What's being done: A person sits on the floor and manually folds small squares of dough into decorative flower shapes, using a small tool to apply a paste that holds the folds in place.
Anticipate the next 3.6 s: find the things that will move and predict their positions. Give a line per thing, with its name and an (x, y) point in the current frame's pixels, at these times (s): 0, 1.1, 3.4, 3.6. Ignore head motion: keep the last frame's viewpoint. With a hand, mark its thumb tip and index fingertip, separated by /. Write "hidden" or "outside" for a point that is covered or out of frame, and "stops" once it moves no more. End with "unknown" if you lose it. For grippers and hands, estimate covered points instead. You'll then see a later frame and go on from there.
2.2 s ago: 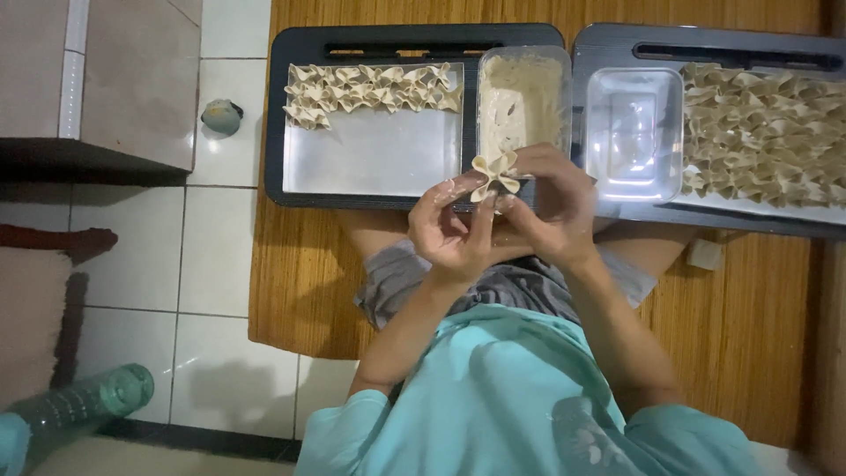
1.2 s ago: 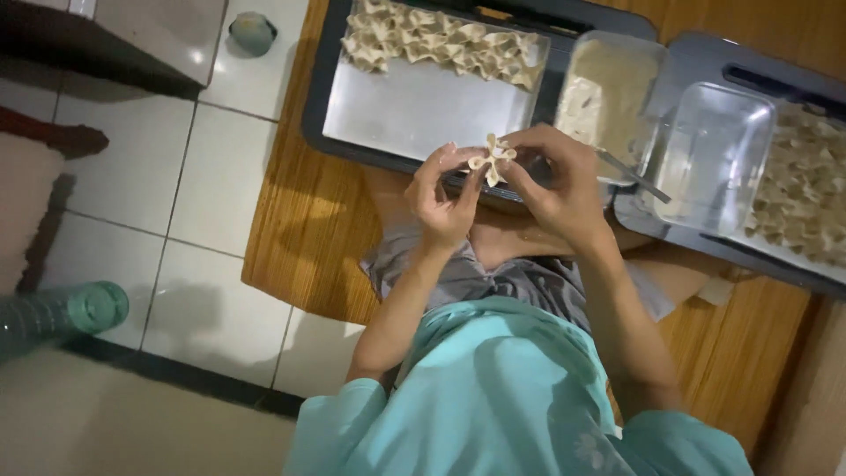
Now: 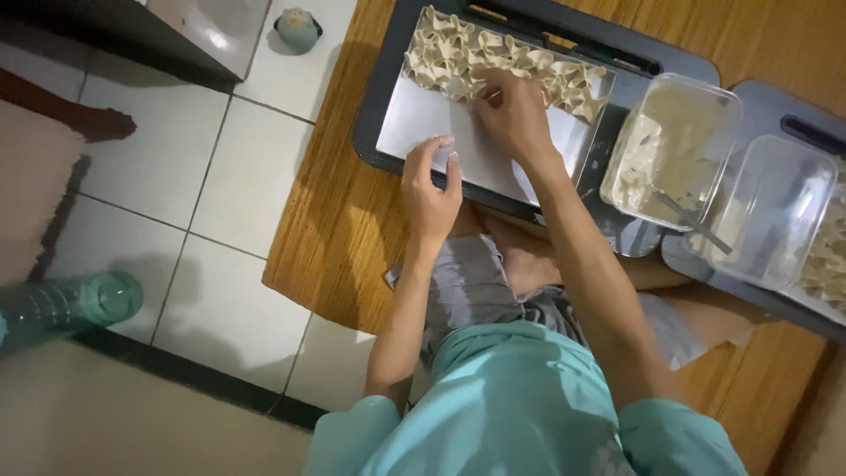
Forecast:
folded dough flower: (481, 93) (481, 95) (519, 93) (519, 93)
left hand: (454, 161)/(448, 141) (474, 151)/(458, 123) (774, 145)/(818, 137) (784, 143)/(822, 136)
right hand: (479, 105)/(477, 77) (485, 103)/(482, 82) (841, 146)/outside (841, 147)/outside

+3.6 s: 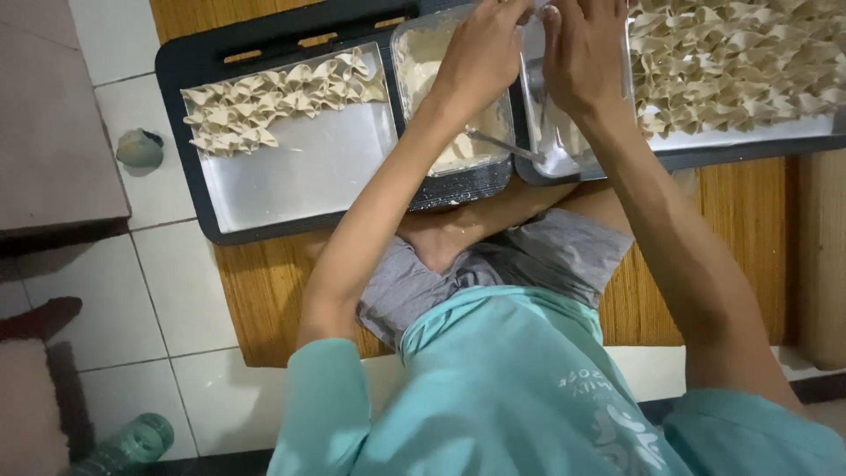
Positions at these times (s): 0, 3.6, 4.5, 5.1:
stack of dough squares: hidden (507, 24) (568, 80) (560, 92)
right hand: (547, 11)/outside (527, 27)/(530, 18) (564, 100)/(579, 56) (557, 103)/(583, 87)

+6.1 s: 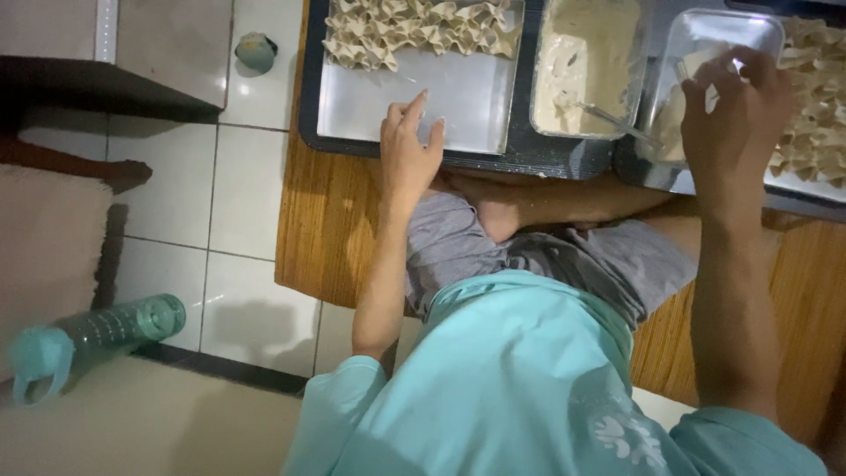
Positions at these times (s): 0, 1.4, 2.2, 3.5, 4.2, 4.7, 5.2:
single dough square: hidden (558, 84) (514, 137) (515, 141) (521, 139) stops
metal fork: (613, 122) hidden (602, 94) (632, 74) (620, 65) (644, 20) (629, 50)
left hand: (441, 126)/(429, 96) (533, 90)/(559, 58) (509, 139)/(517, 102) (512, 142)/(519, 106) (518, 142)/(525, 105) stops
right hand: (692, 85)/(698, 82) (584, 130)/(607, 89) (615, 104)/(619, 92) (671, 48)/(649, 61) (660, 38)/(642, 49) outside/(666, 3) unknown

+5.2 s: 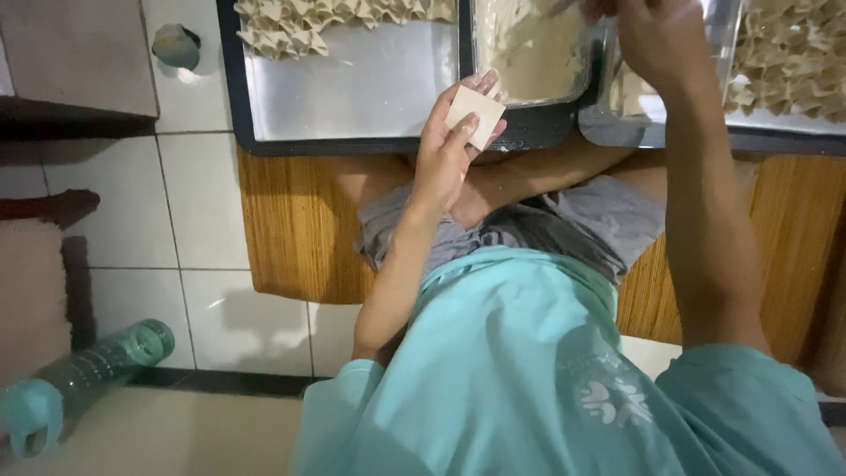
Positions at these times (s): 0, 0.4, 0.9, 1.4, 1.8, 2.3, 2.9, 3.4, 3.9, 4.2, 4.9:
single dough square: (475, 116) (472, 118) (473, 117) (474, 117) (472, 114) (491, 81) (488, 76) (502, 82) stops
metal fork: (579, 8) (569, 36) outside (564, 5) outside outside (620, 60) (679, 44) (701, 43) (696, 48) (670, 73)
left hand: (474, 122)/(474, 79) (472, 124)/(473, 79) (472, 122)/(472, 79) (473, 121)/(472, 79) (468, 120)/(464, 71) (467, 80)/(473, 35) (447, 78)/(466, 30) (481, 89)/(472, 29) (475, 91)/(465, 38) (473, 92)/(470, 34) (475, 92)/(476, 38)

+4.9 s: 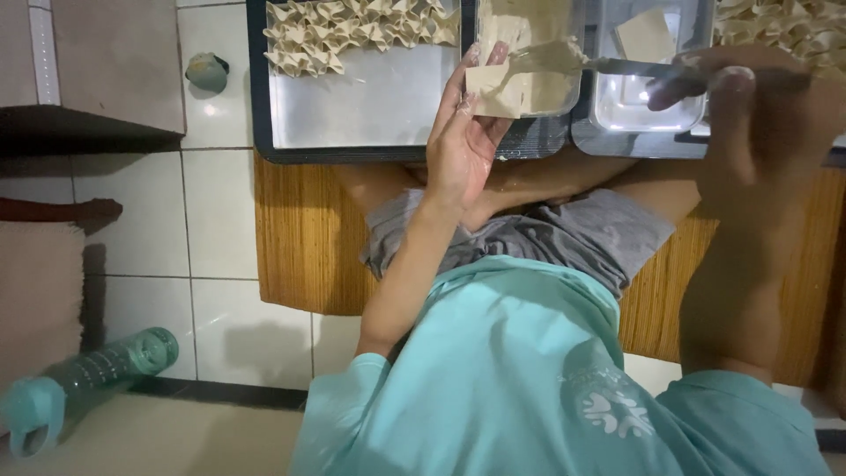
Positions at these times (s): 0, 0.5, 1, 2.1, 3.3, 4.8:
single dough square: (493, 91) (492, 95) (484, 94) (511, 114) (513, 123) (488, 108)
metal fork: (641, 69) (667, 60) (690, 1) hidden hidden hidden
left hand: (473, 99)/(474, 51) (473, 107)/(471, 56) (472, 119)/(462, 58) (509, 162)/(483, 87) (514, 138)/(493, 107) (478, 140)/(472, 112)
right hand: (722, 71)/(698, 58) (813, 71)/(769, 53) (835, 41)/(784, 15) (531, 147)/(542, 119) (523, 132)/(541, 106) (500, 126)/(509, 96)

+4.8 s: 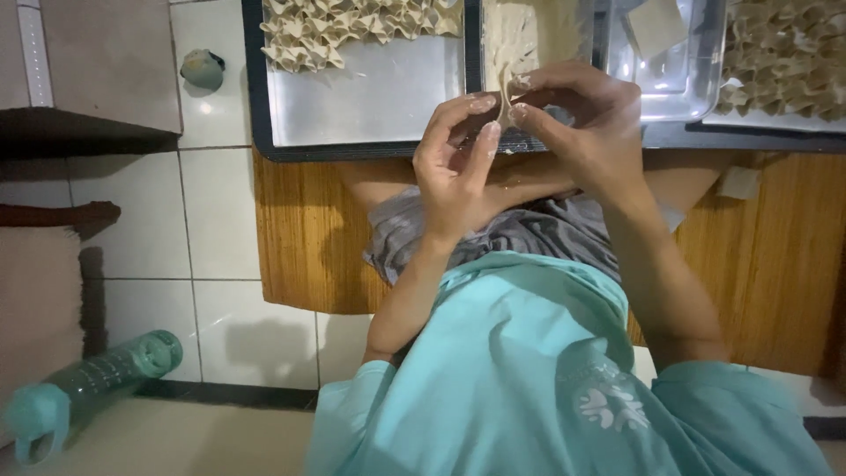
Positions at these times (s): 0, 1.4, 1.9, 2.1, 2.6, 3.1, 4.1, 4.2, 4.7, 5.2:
single dough square: (505, 99) (519, 107) (528, 95) (531, 95) (527, 107) (541, 126) (518, 103) (515, 104) (499, 113) (500, 115)
left hand: (495, 133)/(488, 104) (528, 127)/(493, 85) (523, 115)/(484, 76) (526, 112)/(490, 75) (523, 120)/(495, 93) (528, 130)/(531, 125) (517, 128)/(504, 91) (511, 126)/(498, 98) (499, 119)/(486, 110) (501, 121)/(496, 114)
right hand: (517, 118)/(526, 87) (533, 121)/(550, 78) (543, 100)/(567, 84) (543, 104)/(562, 91) (545, 119)/(564, 97) (545, 136)/(554, 120) (536, 107)/(544, 70) (535, 111)/(556, 68) (534, 124)/(544, 116) (526, 124)/(532, 105)

